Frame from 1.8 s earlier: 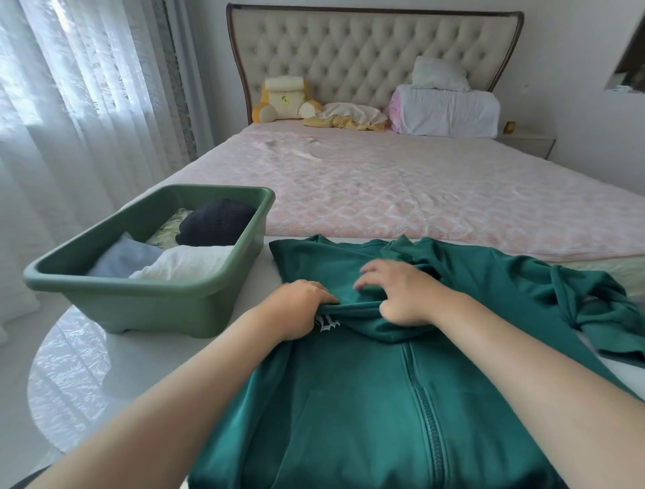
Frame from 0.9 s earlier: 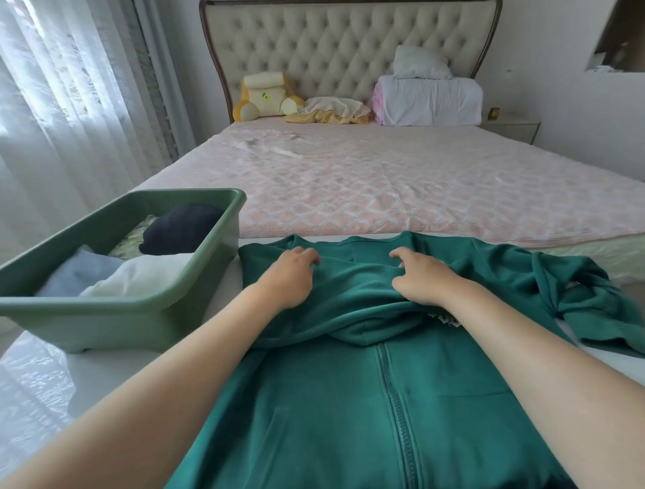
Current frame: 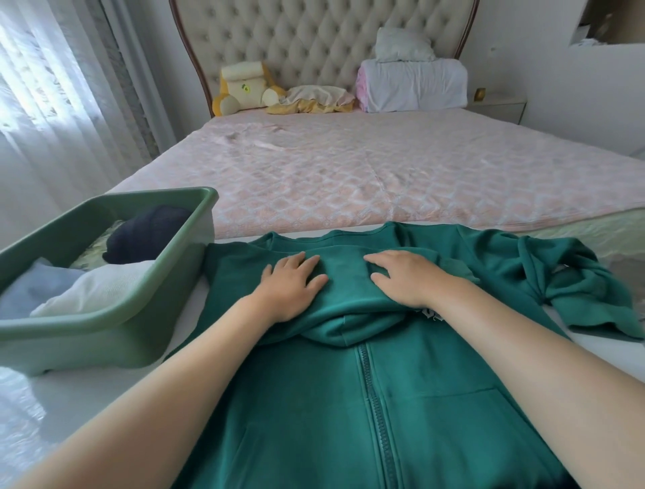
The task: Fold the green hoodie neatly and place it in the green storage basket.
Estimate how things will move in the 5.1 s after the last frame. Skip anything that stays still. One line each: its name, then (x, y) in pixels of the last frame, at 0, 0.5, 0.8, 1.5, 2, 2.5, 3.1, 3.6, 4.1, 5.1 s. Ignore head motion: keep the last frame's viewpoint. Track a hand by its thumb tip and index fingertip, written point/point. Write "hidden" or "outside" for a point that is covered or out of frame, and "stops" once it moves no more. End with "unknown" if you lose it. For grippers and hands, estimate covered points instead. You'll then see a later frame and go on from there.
green zip-up hoodie: (365, 353) (369, 365) (367, 366) (370, 355) (358, 359) (377, 358) (368, 361) stops
left hand: (326, 275)/(319, 254) (228, 321)/(274, 291) (254, 329)/(257, 333) (399, 271)/(402, 253) (494, 293)/(499, 273) (454, 250)/(471, 196) (288, 208)/(298, 231) (295, 269)/(299, 250) (256, 237)/(254, 245) (336, 252)/(311, 268)
right hand: (372, 272)/(365, 252) (428, 303)/(372, 267) (415, 304)/(369, 276) (437, 270)/(422, 264) (550, 287)/(591, 277) (514, 250)/(487, 248) (406, 268)/(389, 234) (422, 278)/(390, 228) (425, 270)/(405, 221) (425, 279)/(397, 221)

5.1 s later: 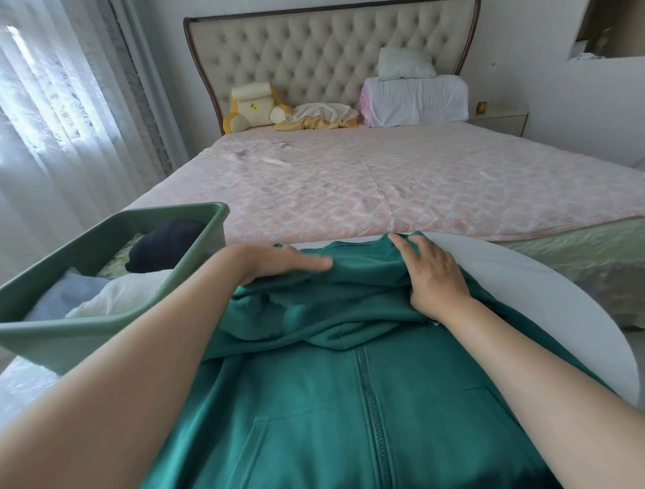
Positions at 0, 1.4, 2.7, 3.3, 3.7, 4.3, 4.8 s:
green zip-up hoodie: (363, 361) (366, 364) (363, 355) (366, 359) (363, 360) (365, 356) (375, 331)
left hand: (335, 260)/(313, 275) (315, 286)/(308, 305) (276, 297)/(275, 269) (244, 291)/(255, 253) (246, 287)/(261, 268) (284, 305)/(275, 278) (304, 276)/(293, 255)
right hand: (421, 286)/(394, 232) (429, 275)/(438, 306) (357, 270)/(354, 255) (345, 301)/(318, 282) (327, 302)/(312, 289) (308, 300)/(323, 272) (321, 273)/(337, 251)

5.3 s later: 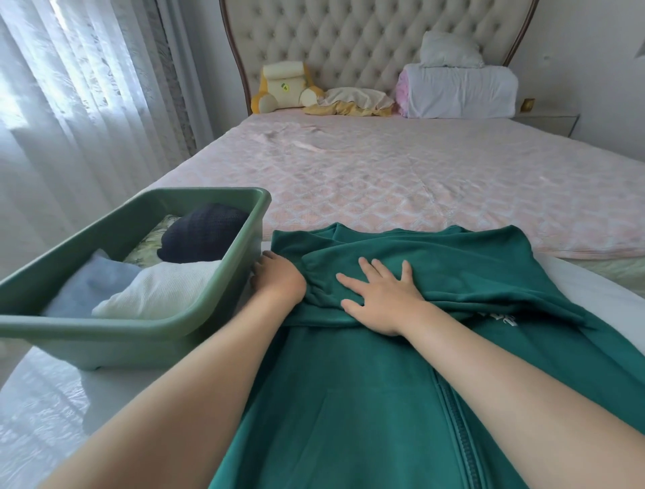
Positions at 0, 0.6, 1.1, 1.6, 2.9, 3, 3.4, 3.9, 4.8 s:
green zip-up hoodie: (423, 358) (430, 349) (441, 346) (449, 344) (393, 332) (392, 339) (413, 385) (420, 404) (451, 417)
left hand: (286, 275)/(260, 256) (363, 226)/(353, 198) (388, 249)/(398, 232) (418, 270)/(398, 244) (319, 252)/(319, 230) (317, 262)/(319, 238) (317, 331)/(304, 336) (319, 347)/(321, 354) (355, 459)/(364, 433)
right hand: (344, 297)/(339, 272) (406, 234)/(399, 221) (409, 256)/(415, 225) (444, 252)/(432, 226) (361, 269)/(370, 238) (365, 271)/(375, 240) (346, 381)/(354, 344) (342, 408)/(350, 344) (402, 416)/(386, 395)

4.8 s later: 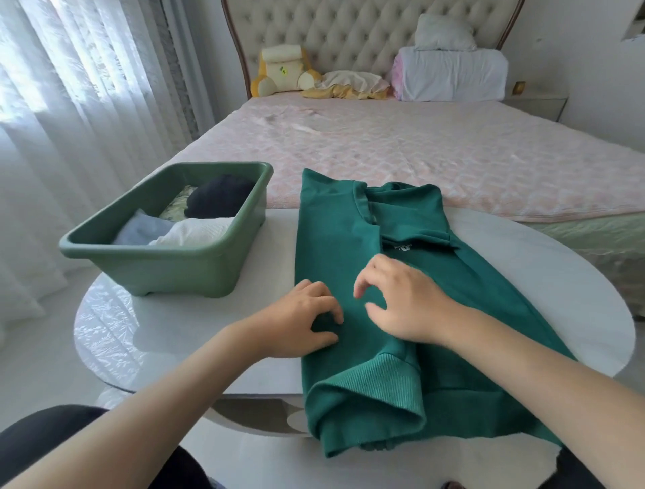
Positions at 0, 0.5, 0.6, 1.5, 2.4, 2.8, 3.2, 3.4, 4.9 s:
green zip-up hoodie: (398, 308) (388, 306) (385, 307) (390, 308) (393, 317) (386, 306) (382, 290) (382, 291) (336, 271)
left hand: (334, 338)/(341, 324) (314, 412)/(314, 394) (317, 414)/(317, 398) (332, 311)/(337, 312) (348, 292)/(341, 279) (375, 224)/(372, 207) (390, 232)/(377, 212) (395, 231)/(379, 213) (287, 215)/(301, 200)
right hand: (366, 307)/(355, 295) (380, 399)/(376, 378) (388, 394)/(384, 377) (358, 330)/(345, 305) (362, 305)/(355, 282) (383, 238)/(384, 215) (409, 220)/(400, 220) (432, 231)/(449, 226) (320, 216)/(323, 198)

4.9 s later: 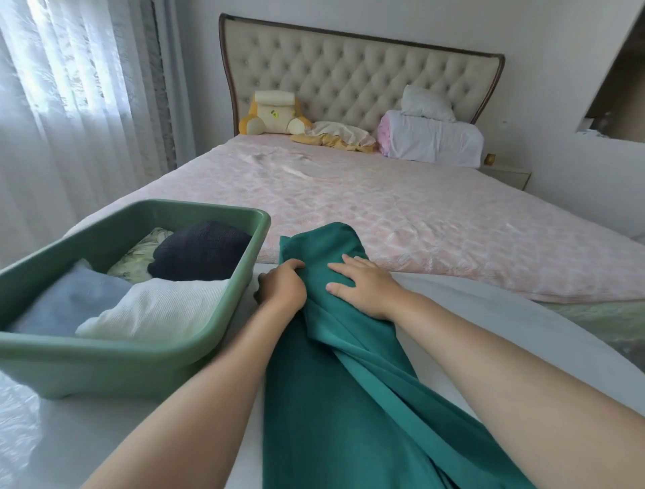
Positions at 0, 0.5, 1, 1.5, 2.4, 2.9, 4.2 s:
green zip-up hoodie: (343, 358) (334, 368) (342, 363) (351, 363) (380, 412) (358, 405) (348, 398)
left hand: (285, 279)/(301, 260) (281, 282)/(291, 258) (316, 279)/(308, 260) (332, 293)/(324, 263) (373, 414)/(367, 407) (317, 442)/(296, 419) (334, 429)/(344, 404)
right hand: (327, 285)/(329, 261) (319, 309)/(315, 286) (311, 310)/(319, 279) (355, 322)/(355, 297) (423, 382)/(437, 387) (349, 414)/(333, 393) (339, 434)/(327, 384)

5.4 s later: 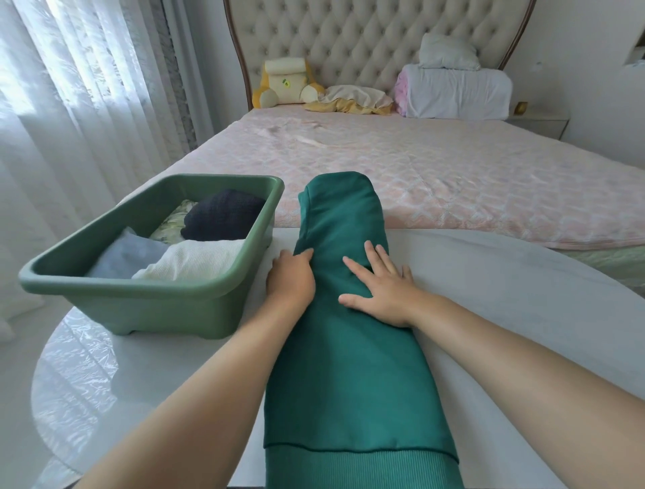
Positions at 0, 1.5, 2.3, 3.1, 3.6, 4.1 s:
green zip-up hoodie: (348, 318) (346, 331) (350, 278) (353, 277) (365, 287) (364, 287)
left hand: (300, 267)/(306, 251) (286, 365)/(325, 362) (322, 255)/(331, 221) (327, 345)/(336, 287) (326, 297)/(328, 295) (360, 251)/(369, 233)
right hand: (339, 298)/(345, 256) (415, 448)/(367, 399) (391, 267)/(396, 286) (369, 329)/(368, 271) (440, 294)/(420, 297) (403, 245)/(406, 243)

